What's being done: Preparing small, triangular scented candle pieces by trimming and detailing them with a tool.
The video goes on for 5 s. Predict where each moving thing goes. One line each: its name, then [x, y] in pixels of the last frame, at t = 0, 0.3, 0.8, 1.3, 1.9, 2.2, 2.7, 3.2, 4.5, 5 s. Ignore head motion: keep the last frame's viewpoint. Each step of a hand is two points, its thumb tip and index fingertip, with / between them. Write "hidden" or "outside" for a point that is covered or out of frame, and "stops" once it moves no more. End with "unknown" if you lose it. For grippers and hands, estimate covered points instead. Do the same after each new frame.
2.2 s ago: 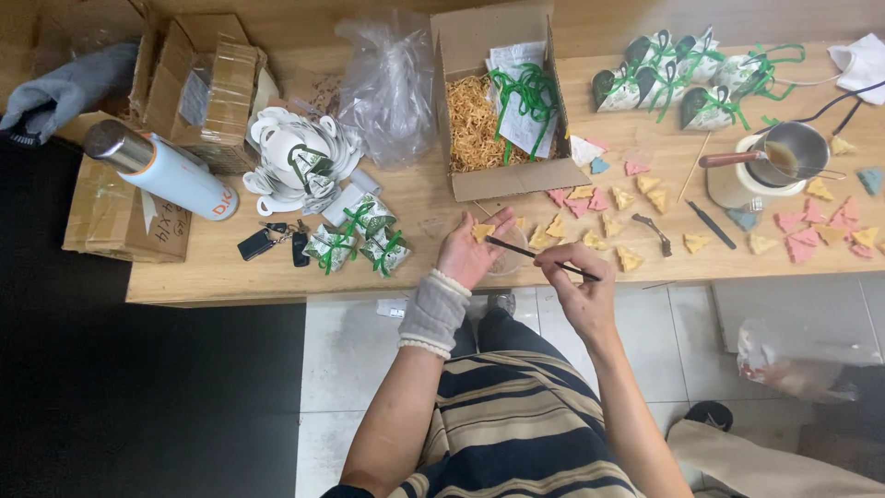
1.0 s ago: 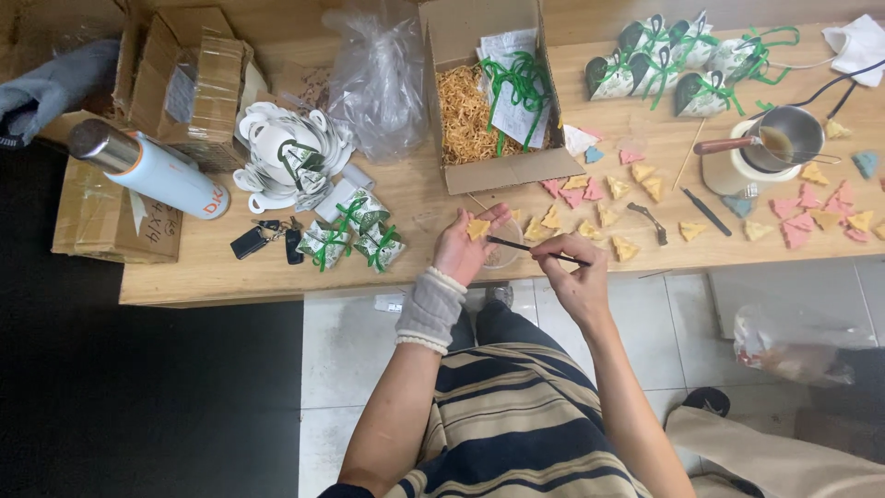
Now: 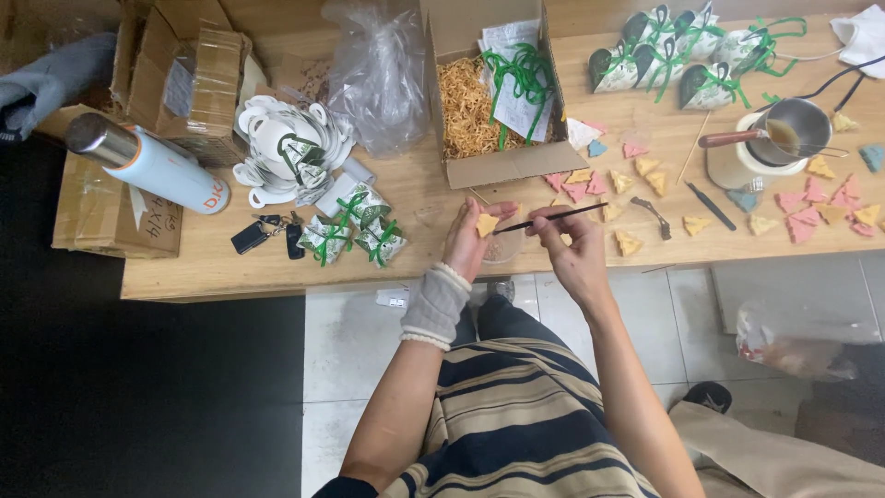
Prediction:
thin black brush: [550, 217] [555, 226] [545, 237] [544, 226] [560, 227] [551, 232] [543, 238] [537, 239] [547, 233] [546, 225]
left hand: [469, 199]/[500, 205] [471, 200]/[498, 211] [464, 195]/[486, 204] [468, 200]/[484, 213] [494, 239]/[506, 200] [493, 243]/[504, 198] [494, 249]/[508, 208] [491, 240]/[488, 187] [487, 239]/[487, 182] [482, 238]/[487, 181]

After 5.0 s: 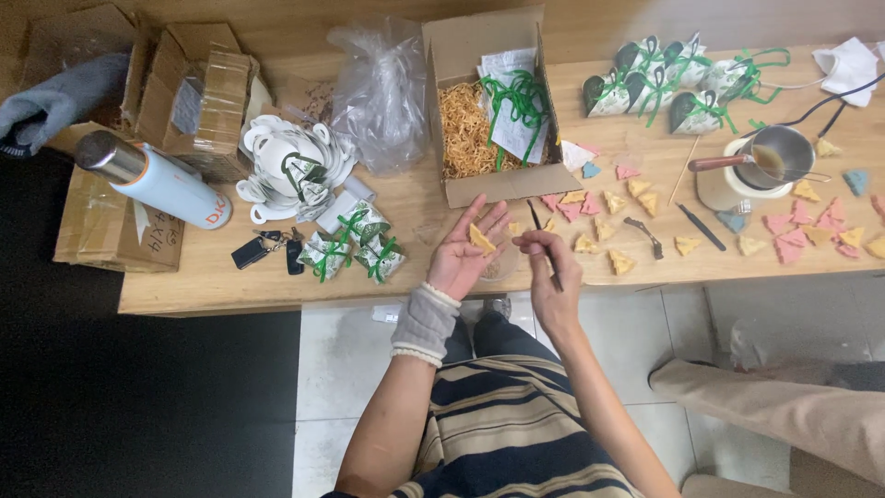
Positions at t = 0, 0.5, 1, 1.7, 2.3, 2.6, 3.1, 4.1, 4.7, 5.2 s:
thin black brush: [543, 243] [533, 246] [558, 245] [545, 250] [530, 260] [524, 264] [520, 258] [525, 254] [544, 252] [546, 250]
yellow triangular candle piece: [480, 239] [490, 243] [483, 244] [481, 242] [474, 254] [475, 248] [474, 248] [477, 258] stops
left hand: [481, 255]/[486, 199] [492, 259]/[498, 226] [489, 252]/[489, 242] [489, 251]/[490, 238] [462, 226]/[489, 221] [465, 226]/[487, 218] [467, 224]/[486, 215] [479, 233]/[492, 216] [466, 223]/[480, 211] [475, 228]/[489, 213]
right hand: [533, 247]/[528, 236] [503, 254]/[516, 241] [562, 236]/[543, 234] [541, 244]/[534, 241] [529, 257]/[521, 251] [524, 259]/[518, 255] [518, 257]/[512, 254] [524, 251]/[516, 247] [530, 252]/[524, 249] [538, 249]/[531, 243]

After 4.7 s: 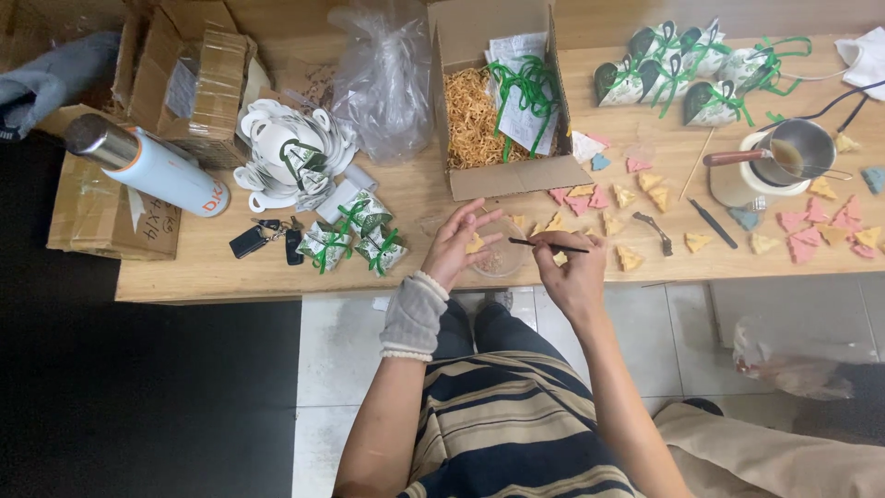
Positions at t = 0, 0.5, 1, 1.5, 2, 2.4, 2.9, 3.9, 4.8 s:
right hand: [535, 244]/[529, 242] [543, 241]/[536, 235] [541, 240]/[534, 235] [532, 239]/[526, 236] [542, 229]/[534, 224] [542, 236]/[534, 233] [539, 244]/[532, 237] [535, 237]/[525, 235] [551, 231]/[543, 225]

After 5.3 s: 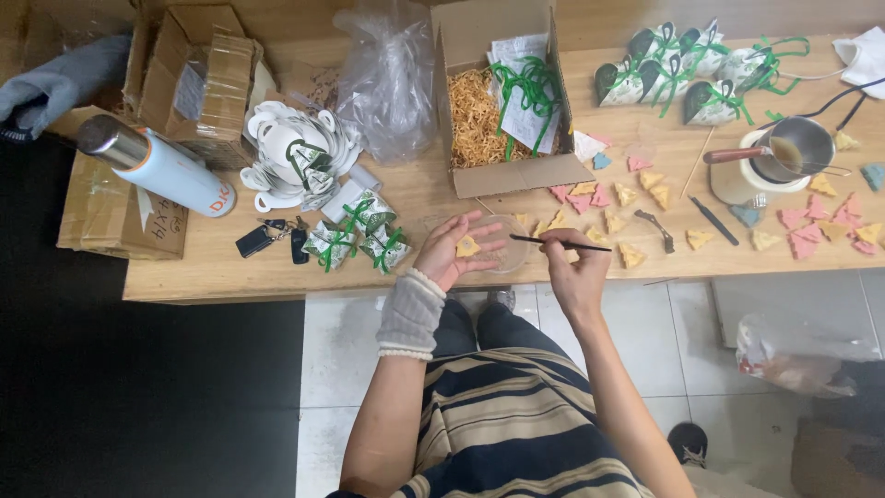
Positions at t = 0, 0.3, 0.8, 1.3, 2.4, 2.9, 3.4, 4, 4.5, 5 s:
thin black brush: [560, 242] [533, 238] [534, 246] [543, 256] [547, 255] [535, 254] [581, 235] [617, 250] [615, 259] [580, 242]
yellow triangular candle piece: [467, 246] [473, 243] [481, 234] [486, 231] [489, 227] [486, 227] [469, 223] [437, 236] [432, 220] [425, 202]
left hand: [462, 216]/[480, 211] [468, 212]/[487, 209] [471, 206]/[495, 207] [471, 206]/[500, 210] [471, 199]/[488, 205] [465, 195]/[484, 211] [473, 215]/[478, 208] [437, 238]/[437, 217] [437, 214]/[432, 191] [428, 203]/[445, 217]
right hand: [548, 239]/[541, 235] [532, 241]/[521, 235] [529, 246]/[522, 242] [534, 256]/[526, 252] [534, 258]/[524, 254] [526, 255]/[519, 251] [567, 235]/[562, 227] [605, 243]/[600, 237] [604, 253]/[600, 246] [578, 233]/[566, 234]

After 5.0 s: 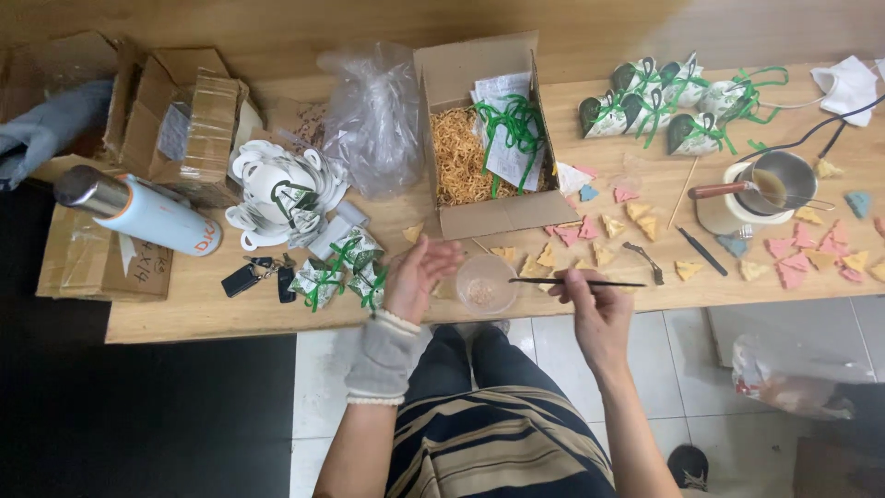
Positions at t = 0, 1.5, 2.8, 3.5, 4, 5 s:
thin black brush: [577, 282] hidden [574, 312] [515, 328] [644, 294] [615, 283]
yellow triangular candle piece: [622, 288] [622, 288] [529, 309] [489, 324] [486, 302] [490, 295]
wooden skewer: [506, 264] [506, 264] [506, 264] [506, 264] [506, 264] [527, 274]
left hand: [425, 241]/[442, 253] [487, 266]/[474, 228] [499, 286]/[529, 272] [474, 287]/[499, 280] [463, 278]/[491, 276] [465, 276]/[493, 275]
right hand: [575, 274]/[563, 274] [537, 265]/[531, 232] [521, 330]/[563, 300] [480, 357]/[501, 311] [642, 307]/[631, 283] [517, 283]/[519, 280]

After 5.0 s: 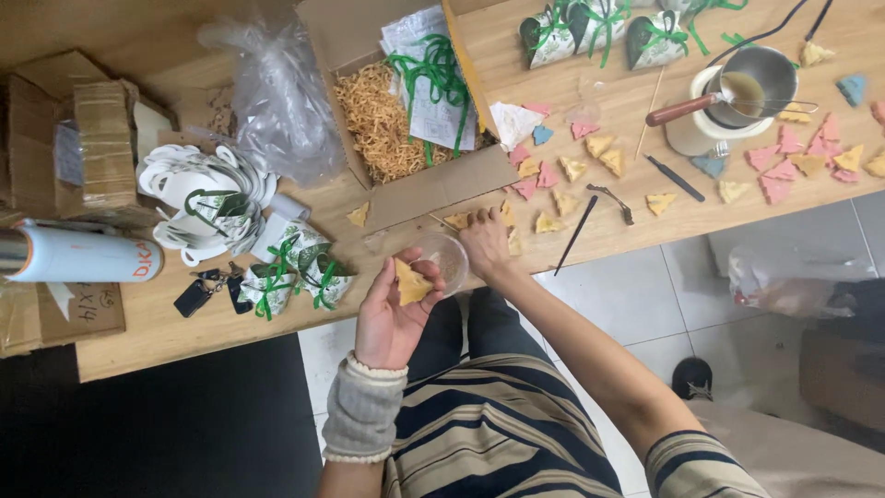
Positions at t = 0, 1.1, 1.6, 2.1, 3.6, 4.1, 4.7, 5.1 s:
yellow triangular candle piece: [411, 282] [401, 297] [402, 295] [403, 292] [405, 283] [415, 282] [408, 282] [402, 284]
wooden skewer: [467, 237] [450, 343] [437, 344] [432, 337] [422, 410] [412, 422] [396, 449] [412, 430]
left hand: [385, 261]/[417, 254] [378, 261]/[415, 257] [383, 263]/[413, 246] [386, 262]/[416, 246] [389, 259]/[411, 238] [396, 259]/[418, 240] [390, 263]/[410, 235] [386, 263]/[403, 234]
right hand: [467, 242]/[470, 238] [435, 266]/[432, 263] [420, 275]/[419, 267] [424, 269]/[424, 263] [417, 288]/[414, 278] [423, 276]/[426, 275] [410, 284]/[403, 277] [414, 288]/[406, 281]

